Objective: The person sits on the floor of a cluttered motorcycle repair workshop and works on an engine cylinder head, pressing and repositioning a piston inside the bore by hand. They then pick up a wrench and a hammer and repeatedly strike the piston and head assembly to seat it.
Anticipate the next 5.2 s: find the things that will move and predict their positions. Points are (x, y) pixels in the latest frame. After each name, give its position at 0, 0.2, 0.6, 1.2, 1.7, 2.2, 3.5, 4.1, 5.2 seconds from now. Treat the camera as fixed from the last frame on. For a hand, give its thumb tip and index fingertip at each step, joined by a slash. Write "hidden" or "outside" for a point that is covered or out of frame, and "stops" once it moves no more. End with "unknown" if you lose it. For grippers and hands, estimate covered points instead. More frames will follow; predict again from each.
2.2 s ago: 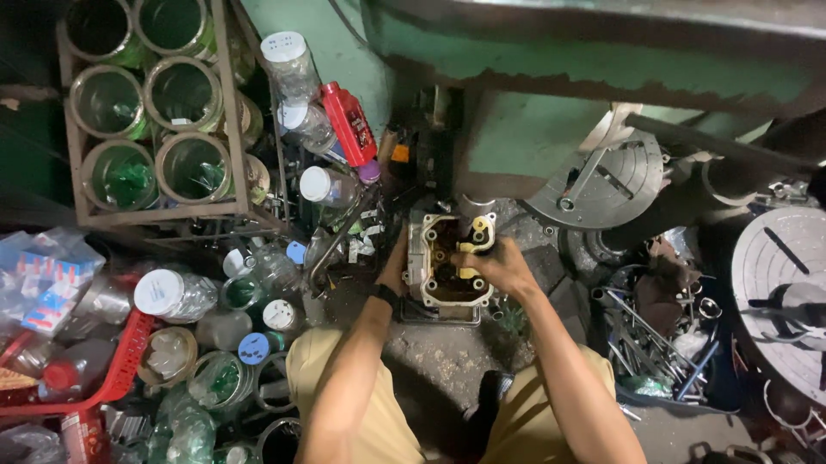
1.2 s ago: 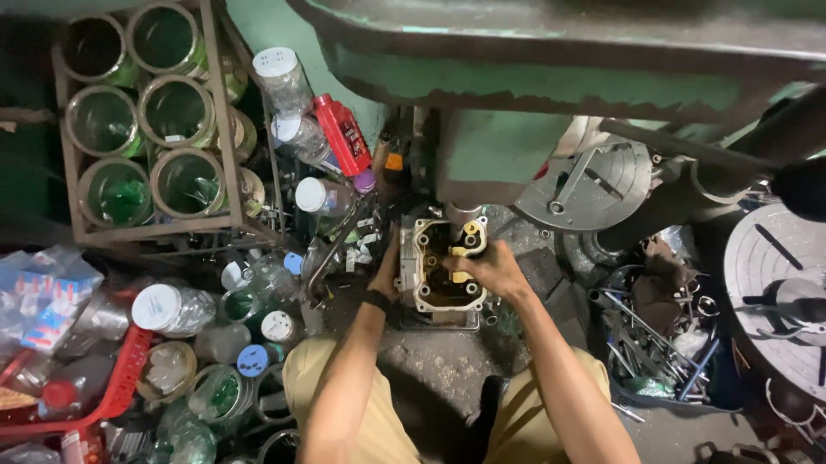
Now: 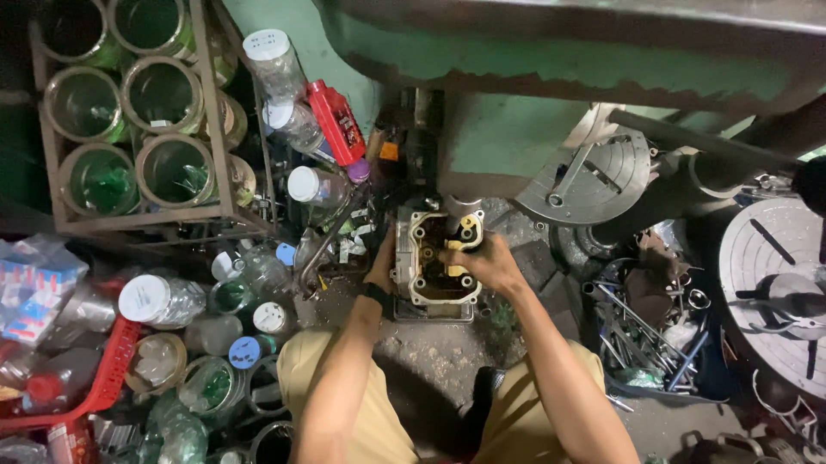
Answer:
left hand: (392, 224)/(418, 233) (391, 223)/(421, 231) (391, 222)/(417, 231) (391, 223)/(416, 234) (394, 223)/(422, 230) (392, 223)/(423, 231) (390, 223)/(420, 224) (391, 219)/(420, 229) (381, 79)/(382, 13)

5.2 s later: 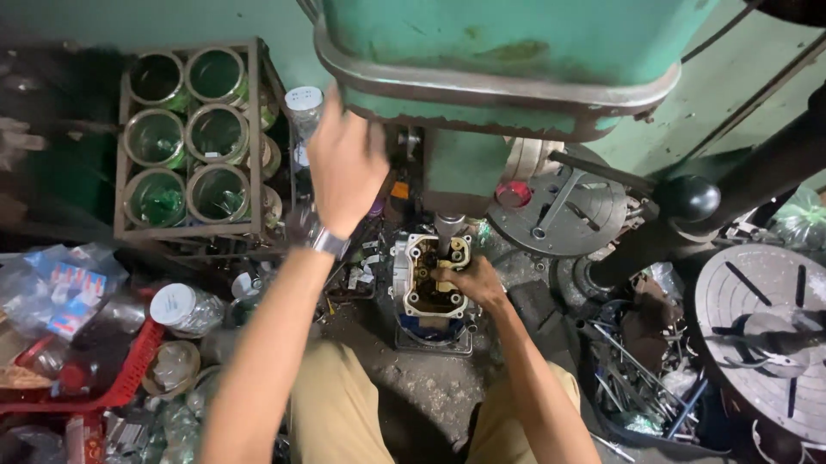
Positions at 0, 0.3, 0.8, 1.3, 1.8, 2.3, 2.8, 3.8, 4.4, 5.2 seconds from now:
large silver combination wrench: (559, 201) (559, 201) (559, 201) (559, 201) (559, 201) (559, 201) (559, 201) (549, 206) (556, 248) (494, 374)
left hand: (373, 123)/(373, 78) (389, 246)/(393, 252) (401, 261)/(416, 268) (401, 262)/(417, 270) (399, 259)/(418, 273) (400, 272)/(415, 274) (398, 277)/(410, 282) (402, 280)/(406, 269) (398, 278)/(407, 269) (390, 287)/(403, 282)
right hand: (436, 275)/(443, 265) (438, 276)/(442, 262) (430, 279)/(439, 265) (431, 279)/(437, 267) (430, 279)/(437, 264) (432, 280)/(436, 266) (442, 283)/(448, 262) (514, 239)/(533, 229) (553, 269)/(549, 279) (490, 415)/(480, 420)

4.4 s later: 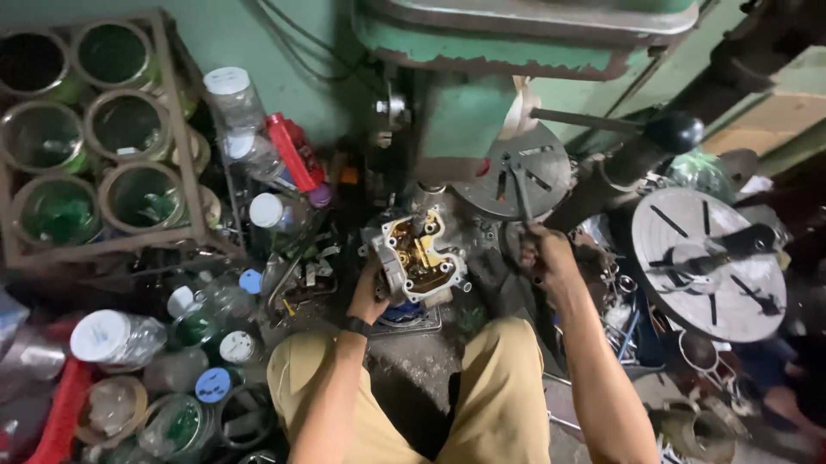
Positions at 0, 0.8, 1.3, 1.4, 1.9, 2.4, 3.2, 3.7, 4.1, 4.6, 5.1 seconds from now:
aluminium engine cylinder head: (417, 258) (412, 265) (413, 265) (415, 263) (415, 260) (413, 260) (422, 265) (404, 266) (413, 269) (394, 274) (404, 263)
large silver combination wrench: (524, 206) (499, 326) (506, 316) (498, 311) (486, 308) (497, 277) (356, 242) (482, 259) (513, 241) (419, 186) (377, 146)
left hand: (379, 258)/(385, 248) (374, 268)/(384, 262) (378, 265)/(385, 256) (379, 264)/(391, 258) (381, 261)/(390, 256) (376, 263)/(389, 257) (379, 266)/(392, 266) (372, 263)/(391, 259) (384, 268)/(386, 263) (377, 271)/(383, 267) (383, 266)/(372, 276)
right hand: (530, 223)/(528, 233) (508, 361)/(497, 369) (512, 354)/(498, 360) (503, 347)/(491, 354) (495, 337)/(484, 348) (509, 285)/(510, 287) (324, 235)/(307, 232) (513, 276)/(509, 273) (525, 228)/(518, 239) (361, 209)/(374, 198) (365, 165)/(371, 160)

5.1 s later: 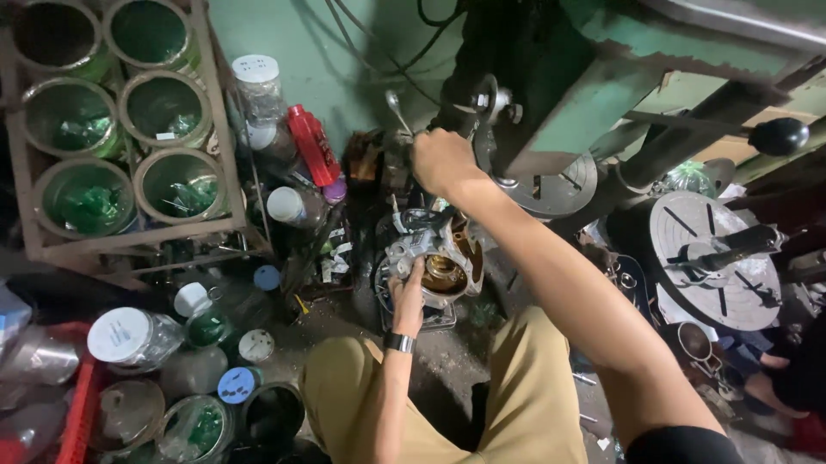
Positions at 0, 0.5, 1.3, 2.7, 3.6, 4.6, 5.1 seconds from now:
large silver combination wrench: (416, 144) (412, 150) (531, 293) (475, 276) (463, 211) (401, 153) (524, 329)
left hand: (418, 262)/(396, 274) (412, 267)/(405, 261) (413, 269)/(418, 266) (413, 265)/(413, 266) (412, 272)/(413, 273) (414, 270)/(401, 274) (417, 271)/(415, 271)
right hand: (423, 160)/(427, 156) (418, 169)/(419, 164) (530, 288)/(530, 285) (478, 274)/(473, 255) (440, 215)/(441, 206) (403, 152)/(405, 152) (503, 313)/(504, 309)

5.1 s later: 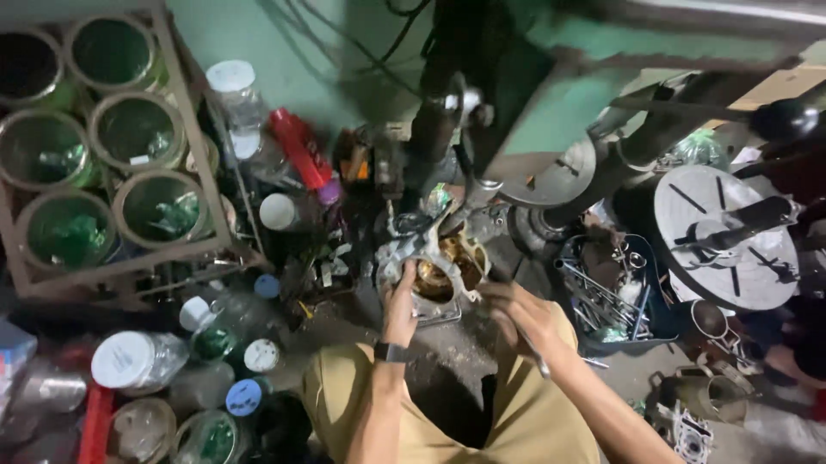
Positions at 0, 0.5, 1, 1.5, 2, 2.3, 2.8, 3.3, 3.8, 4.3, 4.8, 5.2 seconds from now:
large silver combination wrench: (514, 322) (507, 253) (398, 137) (422, 126) (501, 293) (545, 307) (634, 278) (556, 251) (515, 263) (568, 289) (556, 259) (535, 253)
right hand: (491, 307)/(492, 303) (477, 240)/(498, 247) (408, 140)/(407, 137) (416, 131)/(420, 130) (471, 279)/(478, 276) (535, 298)/(537, 292) (665, 279)/(626, 273) (576, 233)/(558, 250) (522, 260)/(506, 258) (610, 281)/(577, 290) (612, 267)/(582, 265) (581, 254)/(575, 258)

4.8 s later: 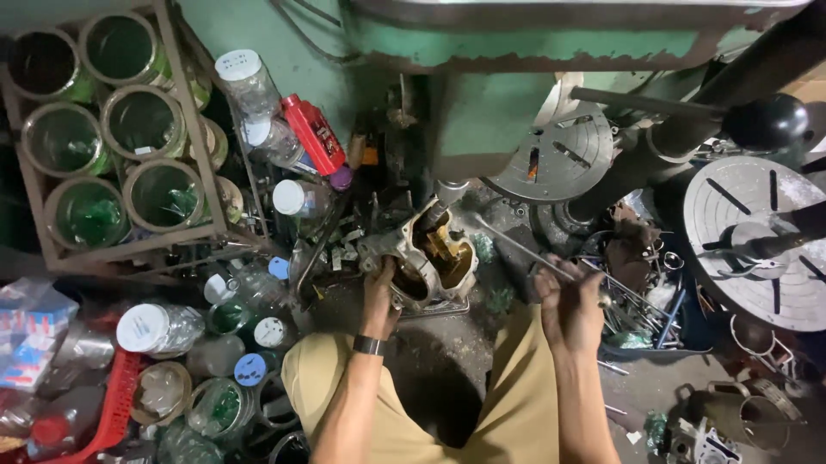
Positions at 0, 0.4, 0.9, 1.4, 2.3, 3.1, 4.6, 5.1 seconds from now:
aluminium engine cylinder head: (423, 258) (425, 258) (423, 254) (402, 266) (413, 253) (403, 257) (440, 265) (448, 257)
large silver combination wrench: (537, 259) (518, 250) (431, 285) (353, 176) (486, 277) (424, 296) (533, 236) (561, 295)
left hand: (390, 260)/(398, 257) (394, 259)/(398, 257) (388, 255)/(399, 251) (392, 257)/(390, 246) (395, 255)/(400, 258) (392, 259)/(399, 255) (409, 263)/(415, 256) (415, 256)/(421, 249)
right hand: (600, 272)/(566, 267) (571, 253)/(562, 259) (416, 317)/(413, 279) (372, 220)/(358, 185) (486, 285)/(480, 281) (418, 283)/(412, 263) (556, 226)/(540, 233) (589, 291)/(566, 290)

